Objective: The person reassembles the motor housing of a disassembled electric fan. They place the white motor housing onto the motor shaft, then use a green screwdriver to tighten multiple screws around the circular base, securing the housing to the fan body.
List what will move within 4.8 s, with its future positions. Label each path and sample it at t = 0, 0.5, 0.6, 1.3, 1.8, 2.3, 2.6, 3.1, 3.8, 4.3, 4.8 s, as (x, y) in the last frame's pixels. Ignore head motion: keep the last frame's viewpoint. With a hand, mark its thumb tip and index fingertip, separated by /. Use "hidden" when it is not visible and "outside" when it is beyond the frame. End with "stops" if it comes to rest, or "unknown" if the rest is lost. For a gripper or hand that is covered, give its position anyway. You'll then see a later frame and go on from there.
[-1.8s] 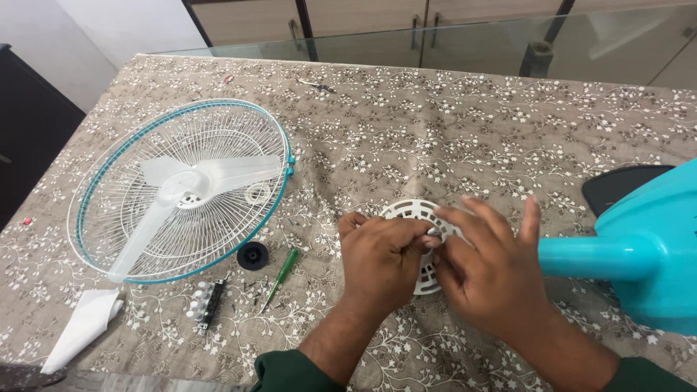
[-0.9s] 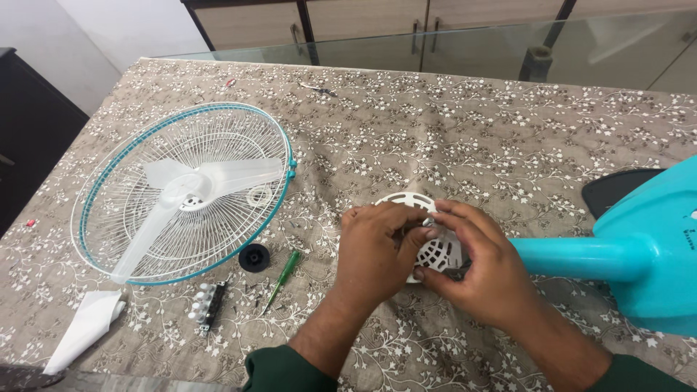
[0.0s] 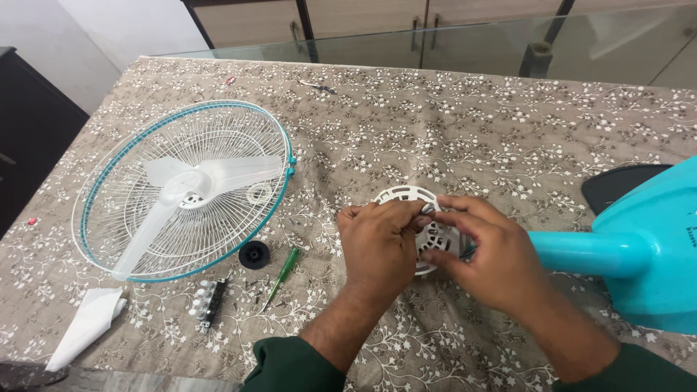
turquoise fan body with motor: (616, 255) (614, 254) (614, 255) (617, 258) (619, 269) (620, 276) (620, 276) (621, 274) (621, 274) (624, 276) (625, 279)
left hand: (420, 213)/(423, 208) (421, 217)/(422, 213) (422, 215)/(422, 212) (431, 229)/(430, 228) (429, 225)/(430, 229) (428, 225)/(430, 232) (428, 227)/(431, 232) (431, 227)/(432, 233) stops
right hand: (427, 258)/(434, 213) (443, 239)/(444, 226) (445, 240)/(445, 224) (444, 222)/(453, 218) (442, 233)/(448, 226) (447, 248)/(454, 240) (455, 246)/(456, 233) (443, 245)/(443, 234) (443, 251)/(441, 240) stops

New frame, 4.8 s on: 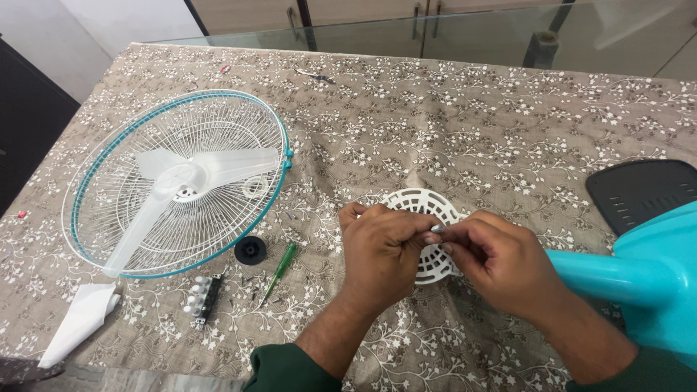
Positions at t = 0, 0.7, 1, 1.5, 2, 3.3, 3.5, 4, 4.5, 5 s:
turquoise fan body with motor: (635, 281) (635, 282) (635, 281) (634, 279) (635, 280) (605, 283) (559, 268) (515, 262) (598, 277) (654, 287)
green screwdriver: (280, 270) (280, 270) (280, 270) (280, 270) (280, 270) (280, 270) (280, 270) (285, 278) (325, 312) (508, 305)
left hand: (437, 227)/(436, 230) (433, 226)/(436, 230) (431, 225)/(436, 229) (430, 225)/(438, 220) (435, 225)/(437, 222) (437, 223)/(437, 213) (439, 219)/(437, 211) (437, 218)/(436, 215) (434, 222)/(434, 213) (434, 220)/(440, 214)
right hand: (445, 250)/(445, 237) (448, 253)/(447, 236) (450, 253)/(447, 238) (448, 252)/(446, 236) (444, 250)/(452, 243) (375, 340)/(359, 322) (328, 303)/(302, 276) (300, 280)/(292, 267) (351, 325)/(338, 311) (491, 315)/(476, 303)

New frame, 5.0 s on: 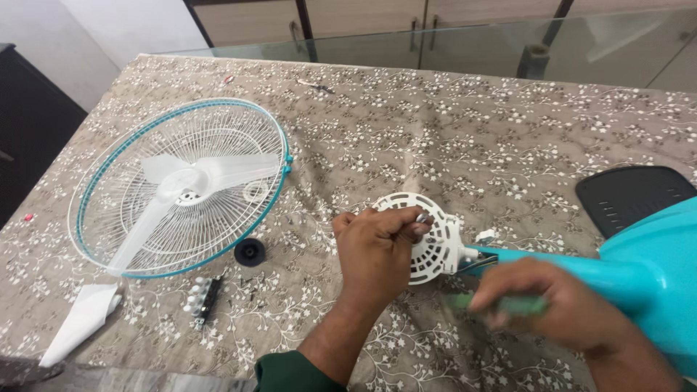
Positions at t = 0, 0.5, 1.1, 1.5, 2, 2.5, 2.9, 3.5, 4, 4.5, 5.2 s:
green screwdriver: (490, 304) (479, 212) (481, 212) (479, 216) (466, 221) (470, 217) (465, 213) (460, 215) (453, 215) (460, 214) (474, 237)
right hand: (477, 316)/(463, 305) (481, 215)/(474, 206) (480, 218)/(472, 210) (475, 225)/(469, 212) (451, 231)/(470, 204) (478, 223)/(499, 192) (473, 223)/(492, 195) (458, 225)/(480, 192) (454, 231)/(473, 199) (459, 225)/(481, 194) (461, 296)/(477, 232)

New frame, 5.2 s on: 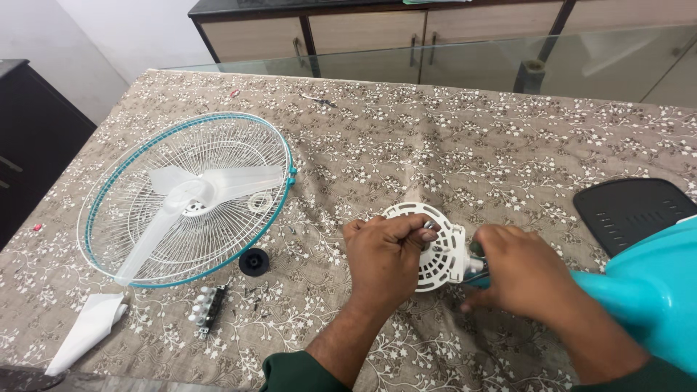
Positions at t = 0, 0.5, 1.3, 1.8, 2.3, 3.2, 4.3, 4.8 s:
white slotted motor housing cover: (419, 247) (411, 243) (405, 235) (402, 233) (408, 228) (411, 239) stops
turquoise fan body with motor: (629, 301) (626, 299) (620, 291) (618, 289) (629, 284) (615, 290) stops
green screwdriver: (477, 248) (465, 241) (472, 236) (474, 236) (493, 217) (488, 198) (473, 215) (468, 212)
small metal screw: hidden (428, 244) (422, 235) (418, 232) hidden hidden (430, 237) (429, 236)
left hand: (429, 229)/(428, 225) (418, 223)/(420, 225) (405, 222)/(409, 208) (393, 216)/(401, 211) (404, 208)/(409, 211) (417, 223)/(412, 233) (415, 218)/(416, 229) (414, 215)/(418, 225)
right hand: (465, 307)/(480, 244) (458, 286)/(464, 243) (459, 267)/(468, 238) (456, 262)/(468, 234) (446, 273)/(460, 195) (473, 200)/(458, 199) (477, 214)/(482, 198) (455, 214)/(485, 193)

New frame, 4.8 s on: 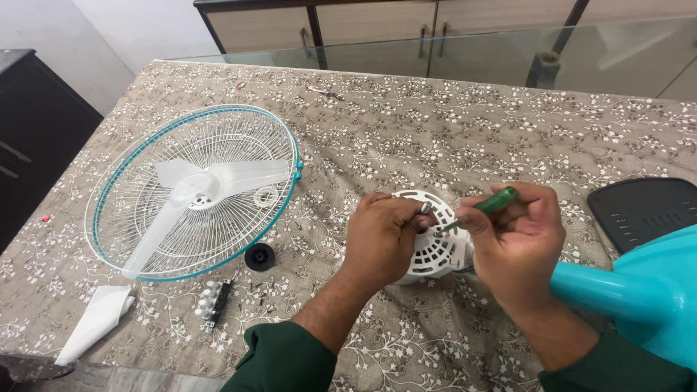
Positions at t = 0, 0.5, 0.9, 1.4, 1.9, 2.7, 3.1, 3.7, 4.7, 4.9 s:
turquoise fan body with motor: (636, 296) (636, 297) (636, 300) (635, 301) (634, 300) (643, 299) (649, 305) (602, 299) stops
green screwdriver: (479, 209) (463, 208) (476, 212) (469, 204) (472, 211) (506, 212) (494, 226) hidden (343, 302) (344, 301)
left hand: (423, 211)/(426, 221) (424, 216)/(429, 221) (420, 217)/(425, 225) (422, 216)/(423, 227) (420, 218)/(425, 224) (440, 222)/(437, 200) (434, 234)/(429, 200) (336, 274)/(333, 260) (257, 303)/(252, 305) (256, 299)/(251, 303)
right hand: (465, 211)/(497, 189) (458, 224)/(483, 186) (456, 220)/(510, 193) (459, 220)/(492, 180) (452, 219)/(499, 189) (492, 210)/(541, 177) (477, 222)/(521, 188) (389, 328)/(381, 315) (374, 318)/(354, 300) (371, 321)/(355, 301)

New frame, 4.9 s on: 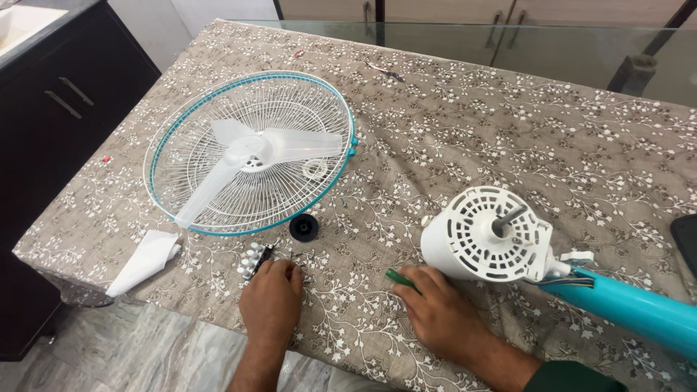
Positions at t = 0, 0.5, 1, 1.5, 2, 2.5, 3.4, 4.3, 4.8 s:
turquoise fan body with motor: (670, 321) (670, 321) (670, 321) outside outside outside stops
green screwdriver: (406, 281) (459, 288) stops
small metal screw: hidden (405, 310) (471, 317) (547, 241) (493, 262) (492, 253) (490, 262) hidden hidden
left hand: (296, 267)/(291, 269) (414, 313)/(422, 316) (462, 316)/(453, 316) (503, 231)/(500, 197) (503, 237)/(501, 233) (502, 235)/(505, 234) (515, 240)/(508, 235) (517, 236)/(515, 232) (517, 236)/(516, 233)
right hand: (409, 309)/(396, 286) (415, 330)/(409, 308) (476, 328)/(482, 319) (558, 257)/(560, 241) (502, 270)/(507, 262) (499, 265)/(503, 260) (497, 269)/(502, 264) (497, 275)/(494, 265) (495, 276)/(498, 270)

